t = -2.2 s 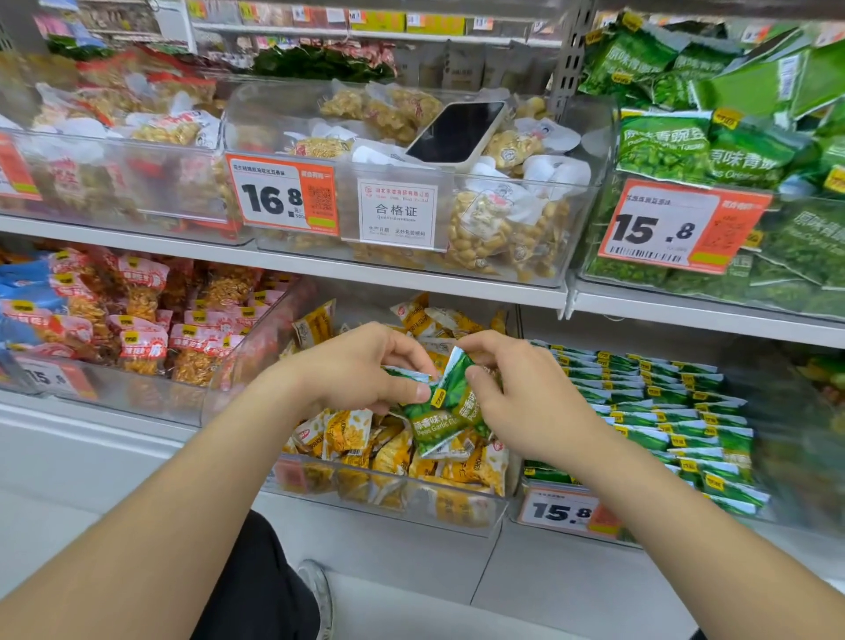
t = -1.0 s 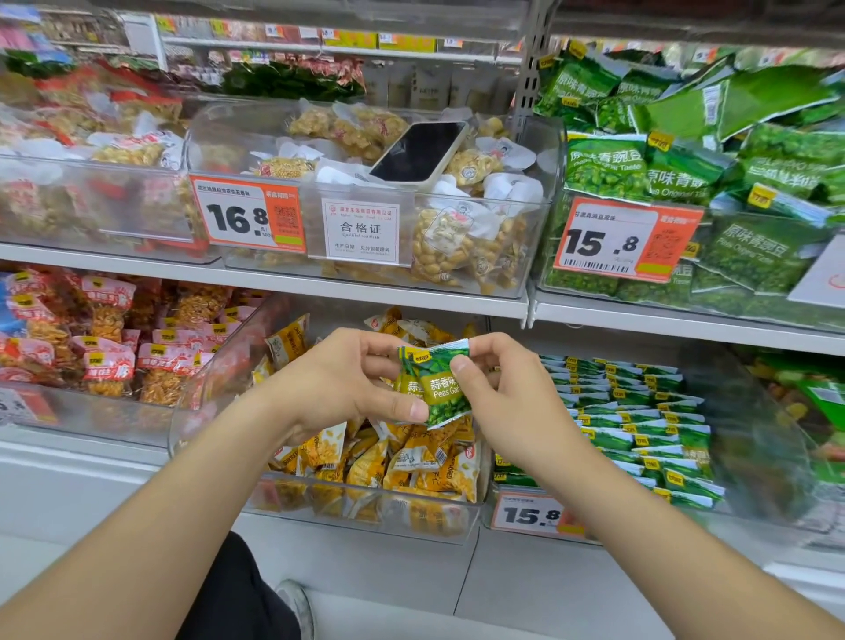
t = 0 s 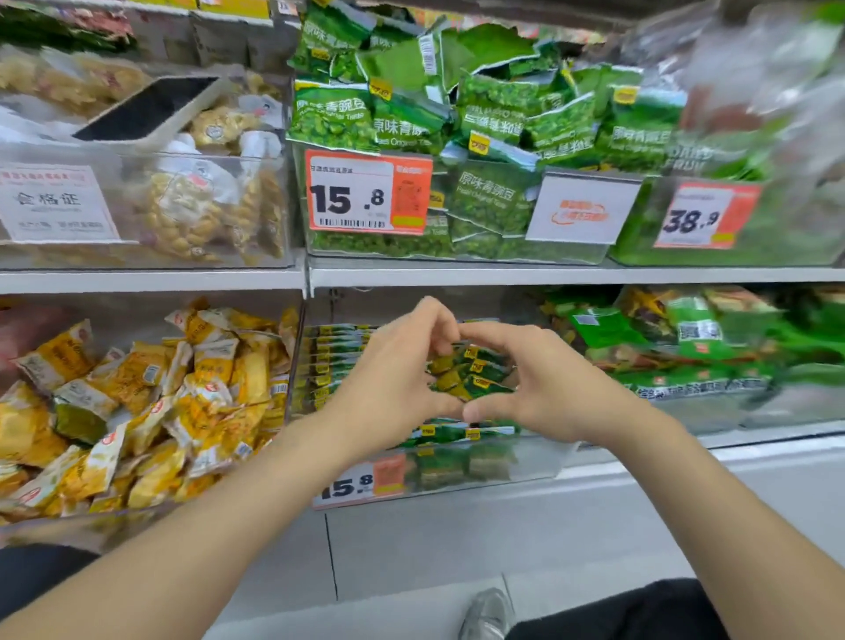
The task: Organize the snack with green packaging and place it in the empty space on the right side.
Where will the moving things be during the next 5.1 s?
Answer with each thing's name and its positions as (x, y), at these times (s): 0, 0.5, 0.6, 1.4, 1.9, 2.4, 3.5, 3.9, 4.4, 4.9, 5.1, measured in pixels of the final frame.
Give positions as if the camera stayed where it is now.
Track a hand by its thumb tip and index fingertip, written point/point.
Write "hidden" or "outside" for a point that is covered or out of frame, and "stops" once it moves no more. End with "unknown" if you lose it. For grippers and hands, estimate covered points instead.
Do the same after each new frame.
bunch of green pea snack packets: (469, 372) (528, 351) (531, 351) (504, 398) (500, 388) hidden hidden hidden hidden hidden hidden
green pea snack packet: (79, 422) (79, 422) (79, 422) (79, 422) (79, 422) (79, 422) hidden hidden (99, 374) (101, 386) (97, 383)
left hand: (470, 411)/(454, 347) (493, 399)/(491, 392) (505, 400)/(514, 404) (484, 415)/(477, 416) (469, 410)/(469, 403) (440, 422)/(438, 414) (93, 399)/(101, 397) (93, 441)/(101, 421) (120, 369)/(145, 380) (80, 461)/(129, 417) (101, 468)/(110, 438)
right hand: (457, 416)/(441, 334) (528, 368)/(521, 325) (529, 367)/(526, 326) (516, 427)/(521, 395) (521, 420)/(523, 383) (523, 395)/(525, 399) (173, 400)/(175, 410) (147, 393)/(147, 404) (121, 388)/(129, 353) (155, 400)/(147, 384) (155, 394)/(149, 376)

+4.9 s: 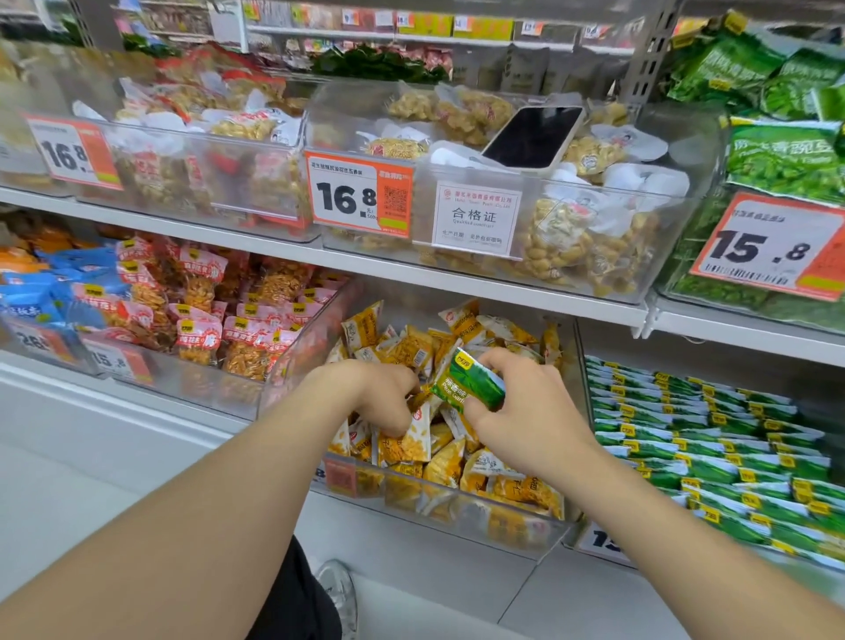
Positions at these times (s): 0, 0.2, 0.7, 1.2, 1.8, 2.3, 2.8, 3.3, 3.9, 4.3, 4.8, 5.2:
green pea snack packet: (467, 379) (465, 375) (472, 375) (477, 387) (658, 429) outside outside outside hidden hidden hidden hidden
green pea snack packet: hidden hidden (401, 397) (446, 386) (618, 408) hidden hidden hidden hidden hidden hidden hidden
left hand: (388, 422)/(408, 393) (406, 435)/(399, 408) (398, 371)/(400, 378) (474, 356)/(473, 361) (637, 475)/(627, 388) (773, 534)/(776, 518) (767, 562)/(761, 537) (734, 547)/(752, 532) (595, 412)/(592, 423) (364, 422)/(388, 396) (339, 411)/(357, 420) (354, 376)/(365, 382)
right hand: (470, 395)/(465, 379) (470, 390)/(466, 372) (481, 387)/(472, 379) (484, 396)/(488, 371) (633, 446)/(631, 425) outside outside/(806, 487) outside (650, 436)/(609, 430) (449, 460)/(440, 392) (411, 452)/(392, 408) (478, 358)/(469, 356)

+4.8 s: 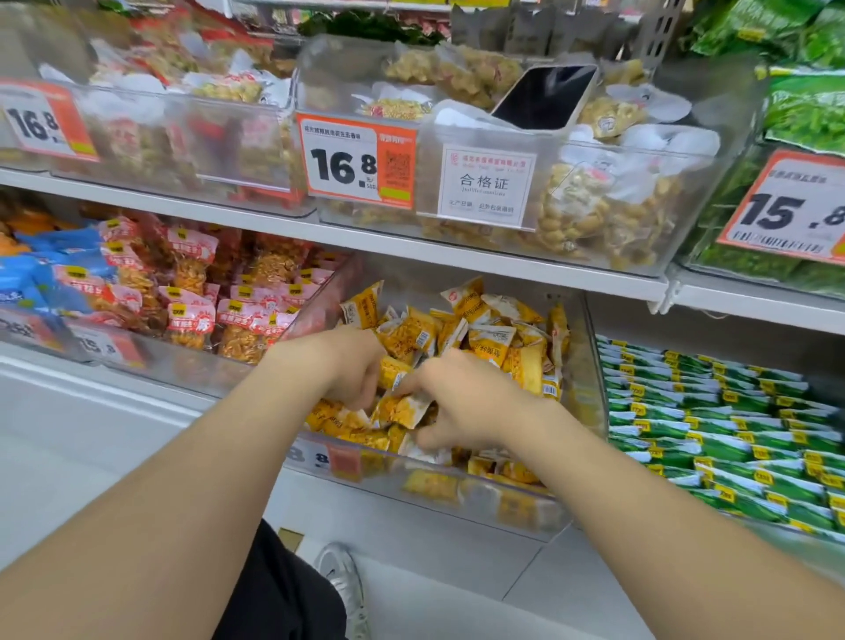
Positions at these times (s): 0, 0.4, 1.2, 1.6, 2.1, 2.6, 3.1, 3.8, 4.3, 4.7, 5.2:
clear bin of green snack packets: (726, 449) (726, 449) (726, 449) (726, 449) (726, 449) (746, 463) (744, 436) stops
left hand: (340, 394)/(360, 404) (355, 359)/(367, 364) (382, 346)/(399, 353) (482, 379)/(499, 364) (676, 514)/(671, 479) (623, 501)/(662, 501) (617, 451)/(648, 458) (659, 469)/(672, 472) (728, 432)/(699, 440) (719, 468)/(718, 458) (793, 475)/(773, 460)
right hand: (416, 436)/(395, 390) (484, 338)/(475, 336) (427, 407)/(440, 413) (604, 396)/(578, 400) (745, 536)/(729, 517) (844, 545)/(793, 523) (805, 493)/(757, 484) (735, 489)/(704, 398) (816, 492)/outside (815, 472)/(806, 461) outside

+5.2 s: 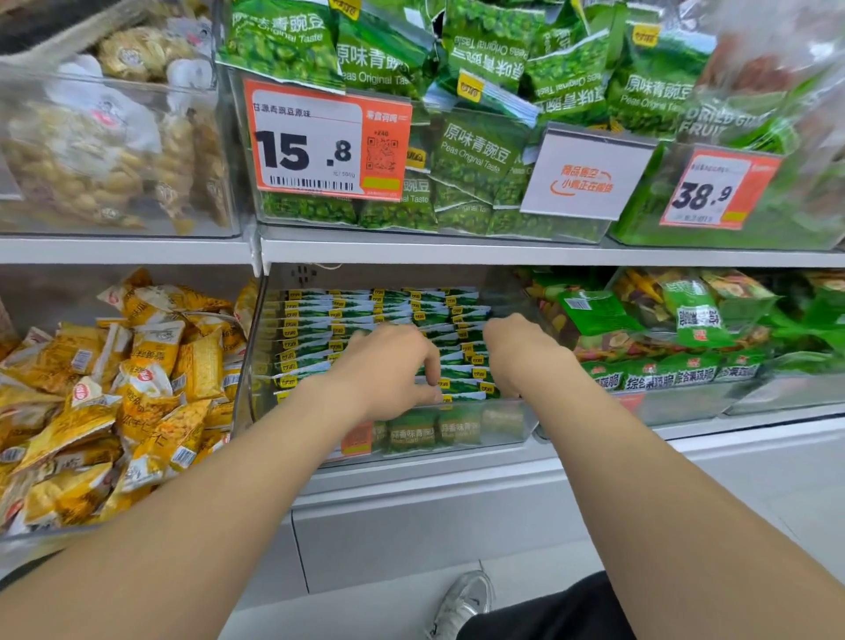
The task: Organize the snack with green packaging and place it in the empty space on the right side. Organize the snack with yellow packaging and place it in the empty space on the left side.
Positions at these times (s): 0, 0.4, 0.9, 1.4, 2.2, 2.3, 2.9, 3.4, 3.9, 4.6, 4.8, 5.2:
clear bin of yellow snack packets: (112, 416) (112, 416) (112, 416) (112, 416) (112, 416) (112, 416) (112, 416) (112, 416) (112, 416) (112, 416) (112, 416) (88, 436)
left hand: (445, 391)/(435, 382) (428, 384)/(394, 359) (400, 352)/(397, 334) (381, 379)/(353, 336) (387, 373)/(359, 339) (388, 375)/(362, 342) (411, 385)/(357, 356) (339, 343)/(349, 336) (276, 359)/(283, 347) (247, 360)/(243, 345) (179, 356)/(179, 345) (79, 370)/(74, 362)
right hand: (519, 367)/(503, 349) (510, 365)/(496, 357) (432, 334)/(412, 320) (416, 337)/(405, 332) (407, 332)/(404, 338) (415, 333)/(406, 334) (389, 368)/(411, 319) (391, 348)/(392, 329) (348, 401)/(352, 391) (291, 351)/(289, 373) (192, 392)/(214, 395) (46, 478)/(67, 463)

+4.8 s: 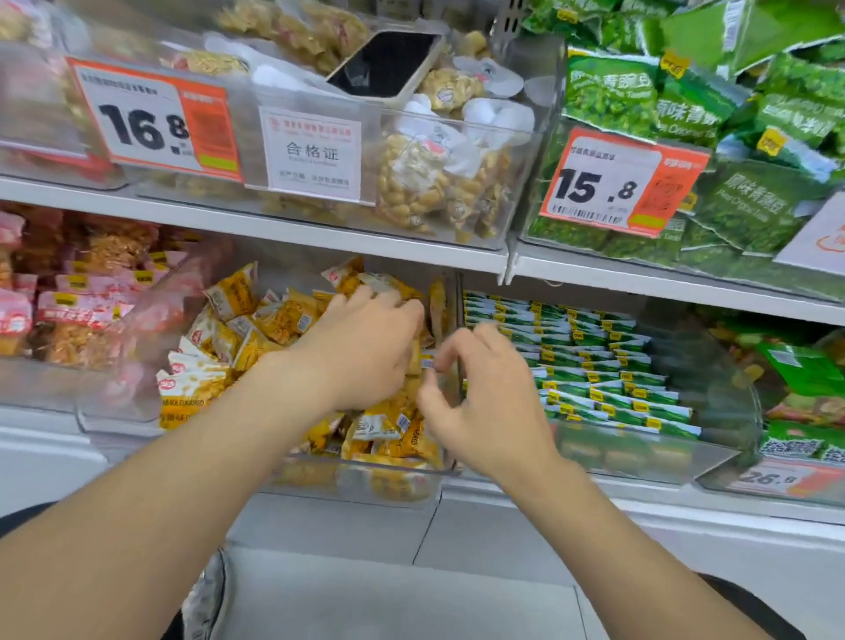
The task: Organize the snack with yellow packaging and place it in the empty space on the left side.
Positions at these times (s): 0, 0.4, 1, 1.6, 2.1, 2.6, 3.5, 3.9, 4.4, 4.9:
clear bin of yellow snack packets: (291, 383) (321, 391) (310, 369) (286, 382) stops
handful of yellow snack packets: hidden hidden hidden (248, 368) (262, 392) (278, 291) hidden hidden hidden hidden
handful of yellow snack packets: hidden hidden hidden (287, 374) (297, 378) (363, 319) hidden hidden hidden hidden
left hand: (415, 340)/(411, 330) (333, 335)/(330, 328) (223, 478)/(197, 449) (250, 379)/(236, 354) (246, 441)/(251, 363) (271, 327)/(272, 312) (309, 392)/(321, 343) (244, 320)/(250, 313) (299, 334)/(296, 303) (295, 387)/(288, 407)
right hand: (434, 374)/(446, 379) (322, 417)/(331, 408) (293, 459)/(305, 443) (236, 408)/(289, 353) (277, 412)/(285, 352) (365, 345)/(367, 296) (310, 365)/(368, 333) (289, 391)/(314, 370) (311, 312)/(311, 320) (311, 292)/(307, 270)

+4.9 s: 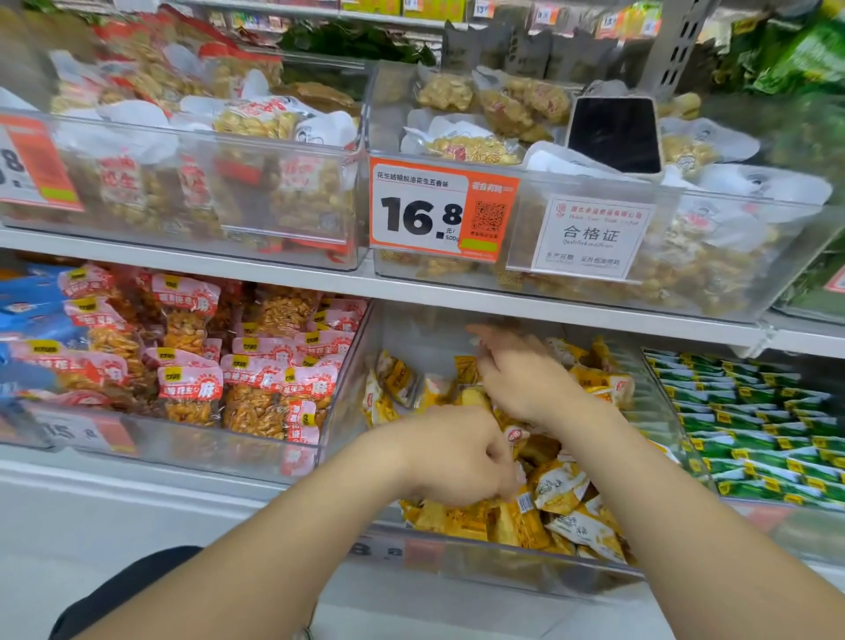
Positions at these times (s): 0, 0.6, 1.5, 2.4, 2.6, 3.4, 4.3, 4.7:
yellow and white snack packet: hidden hidden hidden (442, 371) (433, 365) (400, 366) hidden hidden
yellow and white snack packet: hidden hidden hidden (413, 418) (413, 418) (413, 418) (431, 378) (436, 351)
left hand: (511, 465)/(500, 486) (418, 413)/(412, 406) (413, 393)/(415, 369) (443, 373)/(428, 335) (435, 368)/(415, 346) (373, 382)/(350, 334) (407, 391)/(433, 351) (430, 365)/(412, 349)
right hand: (481, 353)/(468, 328) (470, 424)/(479, 442) (474, 405)/(476, 411) (444, 351)/(449, 370) (445, 340)/(443, 371) (407, 346)/(426, 338) (412, 377)/(430, 373) (429, 370)/(432, 355)

